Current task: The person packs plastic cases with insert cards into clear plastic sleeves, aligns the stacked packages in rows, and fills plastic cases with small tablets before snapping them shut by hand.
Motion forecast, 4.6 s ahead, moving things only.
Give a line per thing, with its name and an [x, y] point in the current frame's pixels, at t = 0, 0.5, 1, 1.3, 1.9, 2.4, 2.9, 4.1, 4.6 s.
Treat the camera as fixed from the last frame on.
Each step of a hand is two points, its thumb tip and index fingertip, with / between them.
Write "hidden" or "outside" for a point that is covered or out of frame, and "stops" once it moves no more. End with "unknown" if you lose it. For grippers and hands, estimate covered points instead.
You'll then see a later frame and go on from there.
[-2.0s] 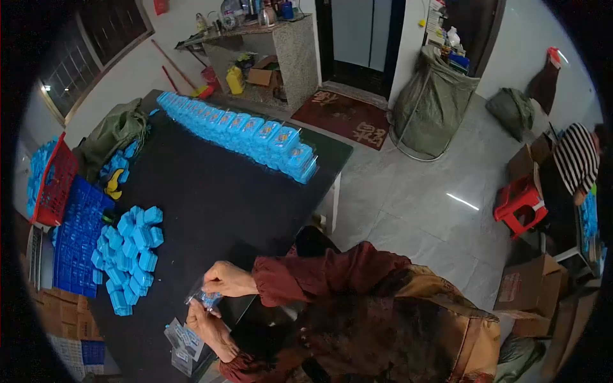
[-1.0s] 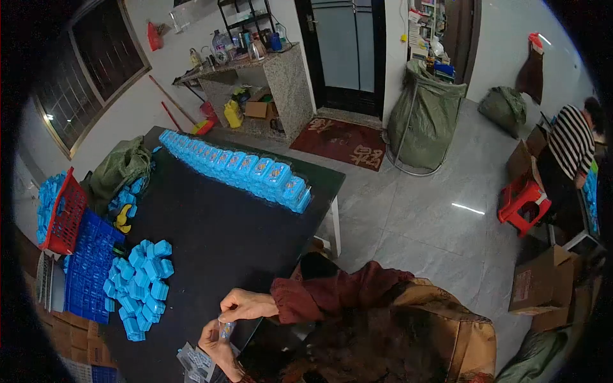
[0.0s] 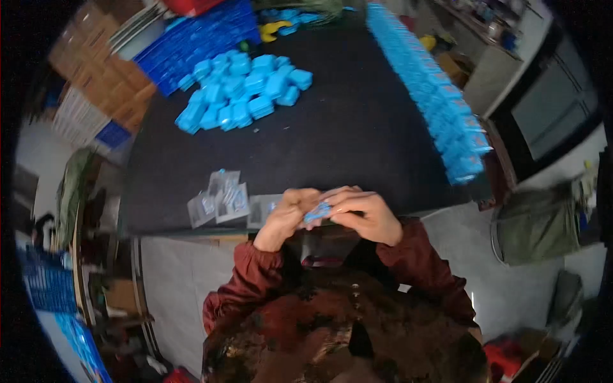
clear plastic sleeve with printed card: [318, 212] [353, 153] [372, 143] [377, 141] [350, 146] [342, 162] [349, 173] [360, 171] [355, 161]
closed blue plastic case: hidden [274, 85] [277, 82] [279, 76] [305, 157] [303, 168] [312, 182] [341, 181] [351, 169]
left hand: [304, 202]/[317, 198] [244, 108]/[237, 96] [279, 86]/[281, 79] [279, 91]/[281, 77] [312, 172]/[308, 135] [310, 183]/[311, 152] [318, 193]/[319, 162] [348, 199]/[349, 165] [350, 188]/[337, 152]
right hand: [333, 219]/[330, 215] [376, 162]/[366, 165] [400, 152]/[389, 153] [403, 153]/[391, 155] [374, 159]/[362, 164] [366, 171]/[354, 177] [369, 182]/[359, 186] [369, 183]/[376, 160] [349, 178]/[375, 149]

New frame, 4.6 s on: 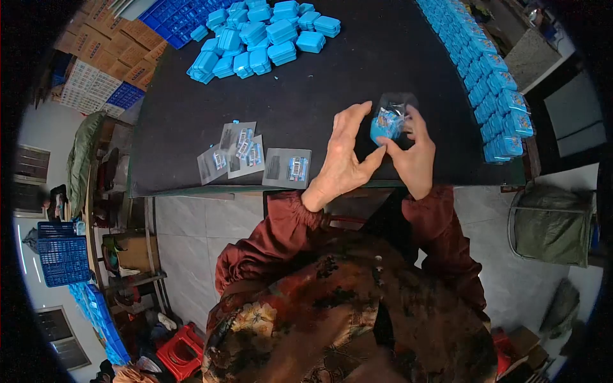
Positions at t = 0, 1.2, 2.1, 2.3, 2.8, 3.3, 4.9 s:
clear plastic sleeve with printed card: [391, 118] [379, 135] [395, 147] [391, 155] [394, 160] [484, 180] [525, 143]
closed blue plastic case: [386, 126] [379, 135] [395, 149] [391, 157] [394, 160] [484, 180] [525, 143]
left hand: [383, 148]/[372, 104] [392, 151]/[374, 112] [394, 147]/[386, 141] [389, 145]/[398, 143] [396, 153]/[398, 152] [416, 162]/[418, 156] [495, 95]/[480, 81]
right hand: [382, 136]/[413, 108] [371, 160]/[379, 110] [392, 170]/[415, 113] [390, 180]/[419, 120] [391, 183]/[416, 126] [466, 195]/[515, 168] [548, 163]/[555, 150]

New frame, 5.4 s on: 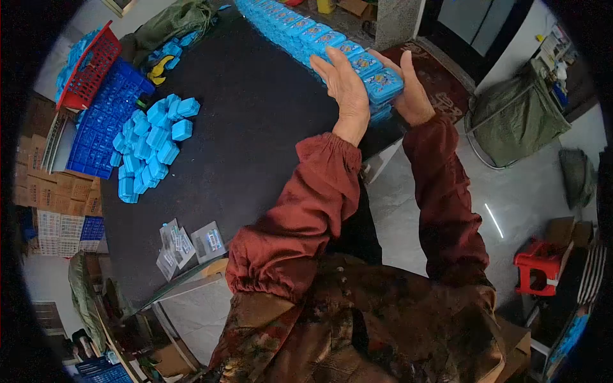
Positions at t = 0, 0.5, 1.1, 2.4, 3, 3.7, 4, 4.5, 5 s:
row of stacked packaged blue cases: [311, 40] [313, 38] [311, 38] [298, 36] [298, 36] [286, 42] [282, 47] stops
left hand: [327, 50]/[315, 56] [386, 86]/[338, 52] [387, 82]/[346, 53] [236, 175]/[255, 172] [252, 68]/[267, 84] [281, 31]/[295, 41] [290, 36]/[304, 50] [351, 57]/[347, 65] [304, 58]/[306, 77]
right hand: [411, 50]/[369, 52] [419, 57]/[380, 55] [419, 56]/[383, 53] [450, 161]/[447, 165] [478, 93]/[475, 93] [346, 39]/[333, 44] [367, 30]/[351, 41] [397, 37]/[379, 41] [377, 26]/[360, 35]

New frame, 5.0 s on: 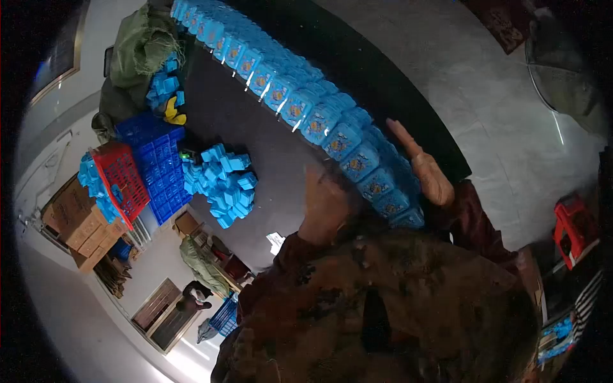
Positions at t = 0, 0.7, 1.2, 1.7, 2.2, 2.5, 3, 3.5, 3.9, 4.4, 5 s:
row of stacked packaged blue cases: [292, 91] [274, 75] [260, 73] [251, 61] [247, 59] [248, 56] [265, 59] [285, 86] stops
left hand: [332, 163]/[340, 146] [225, 92]/[254, 71] [188, 53]/[209, 38] [165, 37]/[186, 24] [166, 20]/[181, 14] [150, 32]/[164, 29] [160, 17]/[180, 5] [162, 44]/[183, 28] [169, 50]/[196, 28] [200, 72]/[225, 53] [230, 124]/[260, 99]
right hand: [411, 157]/[392, 126] [290, 39]/[292, 35] [227, 22]/[228, 20] [211, 1]/[213, 5] unknown

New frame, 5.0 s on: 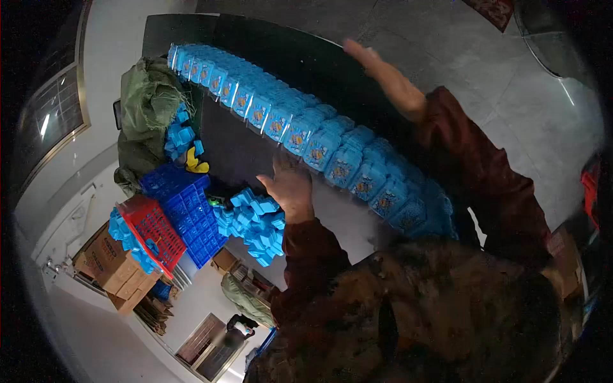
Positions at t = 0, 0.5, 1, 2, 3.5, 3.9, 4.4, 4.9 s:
pile of blue plastic cases: [252, 223] [252, 223] [252, 223] [252, 223] [265, 211] [278, 212] [305, 231] [301, 239]
left hand: [254, 175]/[279, 143] [336, 222]/[368, 199] [376, 230]/[415, 223] [371, 233]/[412, 220] [211, 212]/[210, 205] [228, 220]/[229, 210] [250, 253]/[243, 245] [263, 255]/[254, 247]
right hand: [368, 56]/[349, 42] [477, 183]/[461, 146] [479, 241]/[481, 200] [472, 246]/[486, 200] [225, 214]/[215, 194] [239, 222]/[232, 200] [274, 242]/[266, 231] [253, 247]/[245, 250]

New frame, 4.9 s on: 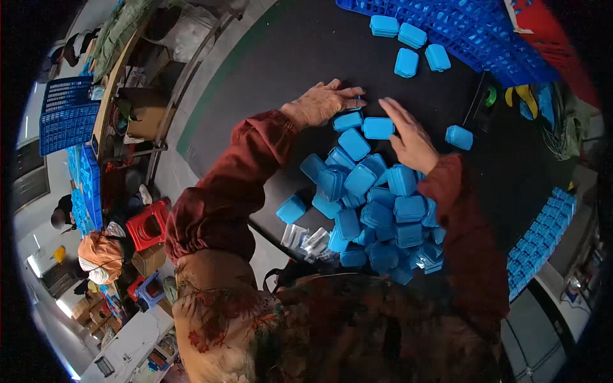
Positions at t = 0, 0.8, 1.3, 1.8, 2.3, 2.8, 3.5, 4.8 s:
blue case base with white tablets: [352, 100] [297, 105] [350, 252] [386, 303] [382, 300] [382, 300] [382, 300] [378, 309]
blue plastic case lid: [348, 122] [342, 121] [478, 281] [421, 319] [431, 311] [424, 316] [423, 324] [370, 341]
small bunch of blue plastic cases: [410, 46] [410, 46] [410, 46] [410, 46] [410, 46] [390, 38] [328, 65] [328, 65]
left hand: [332, 111]/[363, 102] [289, 120]/[293, 92] [325, 262]/[355, 253] [377, 301]/[391, 301] [449, 112]/[453, 84] [440, 59]/[418, 33] [446, 153]/[457, 152] [363, 333]/[376, 341]
right hand: [395, 135]/[383, 102] [351, 126]/[343, 107] [471, 288]/[487, 268] [416, 324]/[424, 314] [426, 317]/[434, 310] [418, 323]/[423, 316] [417, 331]/[423, 323] [372, 339]/[378, 328]

